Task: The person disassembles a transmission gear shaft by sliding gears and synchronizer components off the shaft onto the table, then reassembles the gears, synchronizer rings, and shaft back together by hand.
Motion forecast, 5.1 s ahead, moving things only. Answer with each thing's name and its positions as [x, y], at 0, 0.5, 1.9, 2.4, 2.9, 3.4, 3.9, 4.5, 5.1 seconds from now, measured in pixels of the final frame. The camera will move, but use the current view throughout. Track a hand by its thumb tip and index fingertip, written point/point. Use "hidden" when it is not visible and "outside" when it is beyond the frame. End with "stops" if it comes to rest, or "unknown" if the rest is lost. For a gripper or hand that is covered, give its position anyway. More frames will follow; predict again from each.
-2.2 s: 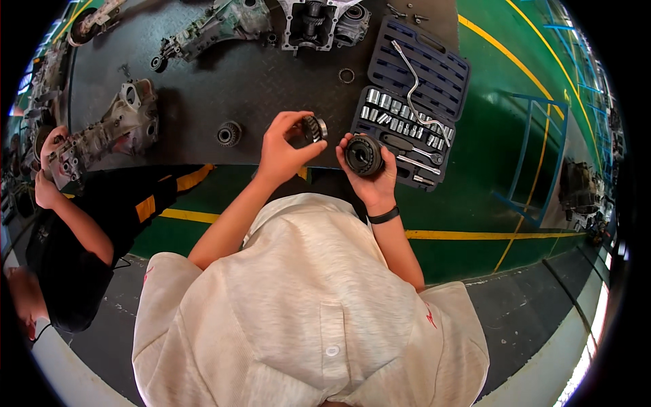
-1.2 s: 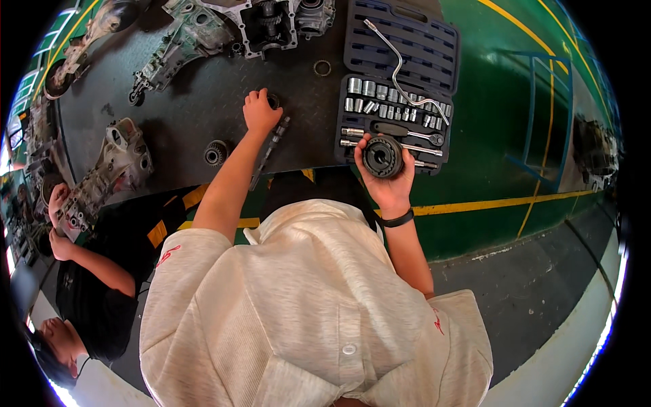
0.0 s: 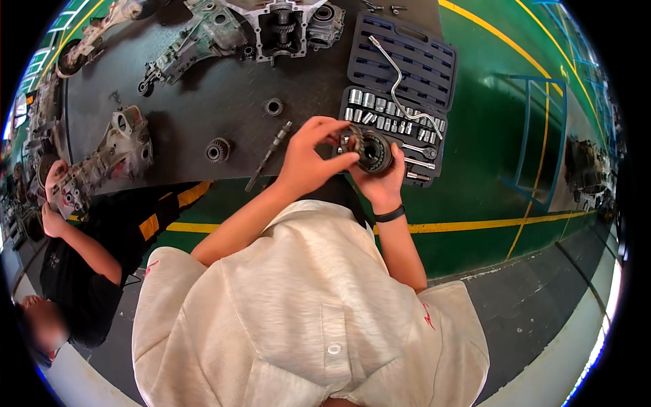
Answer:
input shaft with gear and synchronizer hub: [373, 153] [356, 153] [326, 159] [329, 156] [330, 163] [320, 174] [315, 187] [329, 187] [365, 173]
brass synchronizer ring: [351, 142] [338, 159] [289, 183] [296, 185] [300, 190] [294, 195] [293, 203] [309, 202] [359, 171]
left hand: [352, 155]/[347, 123] [341, 177]/[336, 142] [292, 194]/[278, 180] [301, 199]/[288, 183] [303, 199]/[293, 173] [299, 207]/[289, 174] [295, 214]/[287, 179] [305, 212]/[299, 182] [280, 113]/[270, 95]
right hand: [395, 144]/[369, 133] [378, 143]/[345, 132] [354, 145]/[308, 137] [356, 141]/[311, 132] [354, 149]/[316, 142] [340, 162]/[308, 151] [323, 182]/[317, 158] [340, 181]/[327, 159] [384, 163]/[369, 154]

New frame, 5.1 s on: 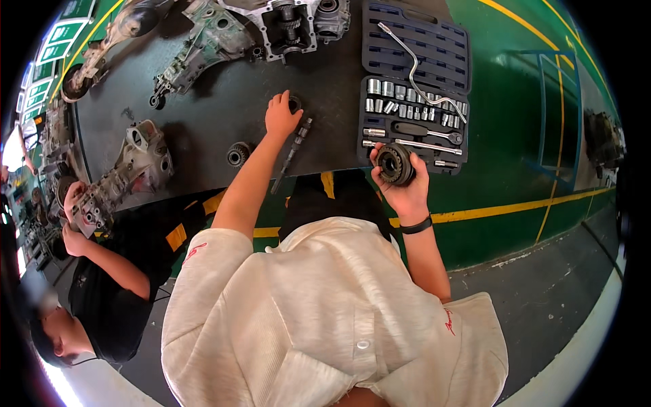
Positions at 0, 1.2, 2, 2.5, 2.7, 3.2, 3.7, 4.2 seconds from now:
input shaft with gear and synchronizer hub: [396, 165] [371, 163] [361, 200] [318, 269] [294, 336] [273, 369] [333, 298] [416, 236]
small helical gear: [293, 104] [345, 192] [311, 232] [250, 305] [216, 359] [206, 378] [230, 340] [307, 307]
brass synchronizer ring: [390, 164] [361, 164] hidden hidden hidden hidden hidden hidden
left hand: [300, 110]/[288, 93] [349, 198]/[343, 156] [324, 226]/[311, 187] [305, 265]/[253, 243] [292, 307]/[212, 303] [285, 322]/[203, 324] [312, 304]/[255, 283] [358, 288]/[331, 277]
right hand: [414, 154]/[398, 145] [385, 147]/[366, 134] [362, 200]/[354, 158] [312, 296]/[311, 210] [278, 356]/[296, 283] [288, 402]/[252, 331] [356, 349]/[323, 190] [468, 199]/[382, 184]

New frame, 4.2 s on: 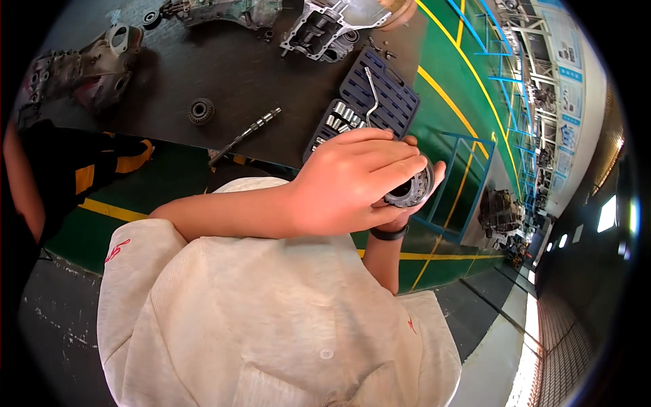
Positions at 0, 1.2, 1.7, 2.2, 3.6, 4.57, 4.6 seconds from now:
input shaft with gear and synchronizer hub: [415, 186] [381, 159] [349, 146] [337, 152] [562, 157] hidden hidden
small helical gear: [403, 188] [380, 164] [342, 149] [325, 157] [489, 144] hidden hidden
long splined steel shaft: [245, 134] [248, 130] [268, 152] [283, 173] [431, 130] [547, 180] [544, 180]
left hand: [399, 202]/[422, 165] [246, 139]/[243, 134] [260, 168]/[262, 147] [275, 188]/[279, 166] [437, 151]/[413, 148] [543, 218]/[498, 197] [541, 214]/[500, 197]
right hand: [446, 170]/[416, 141] [399, 150]/[380, 135] [368, 137]/[348, 125] [356, 140]/[334, 130] [603, 155]/[595, 119] unknown

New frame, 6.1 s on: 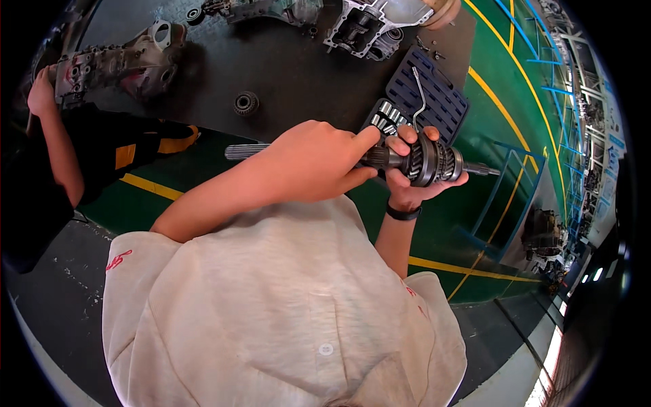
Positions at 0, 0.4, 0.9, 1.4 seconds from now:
input shaft with gear and synchronizer hub: [439, 163] [458, 167] [442, 212] [436, 192]
small helical gear: [412, 161] [413, 160] [395, 180] [389, 163]
long splined steel shaft: [315, 155] [373, 159] [382, 165] [370, 146]
left hand: [366, 174]/[359, 150] [385, 180]/[369, 167] [388, 169]/[374, 162] [378, 155]/[366, 144]
right hand: [470, 183]/[435, 135] [503, 184]/[428, 114] [459, 311]/[483, 145] [495, 302]/[570, 247]

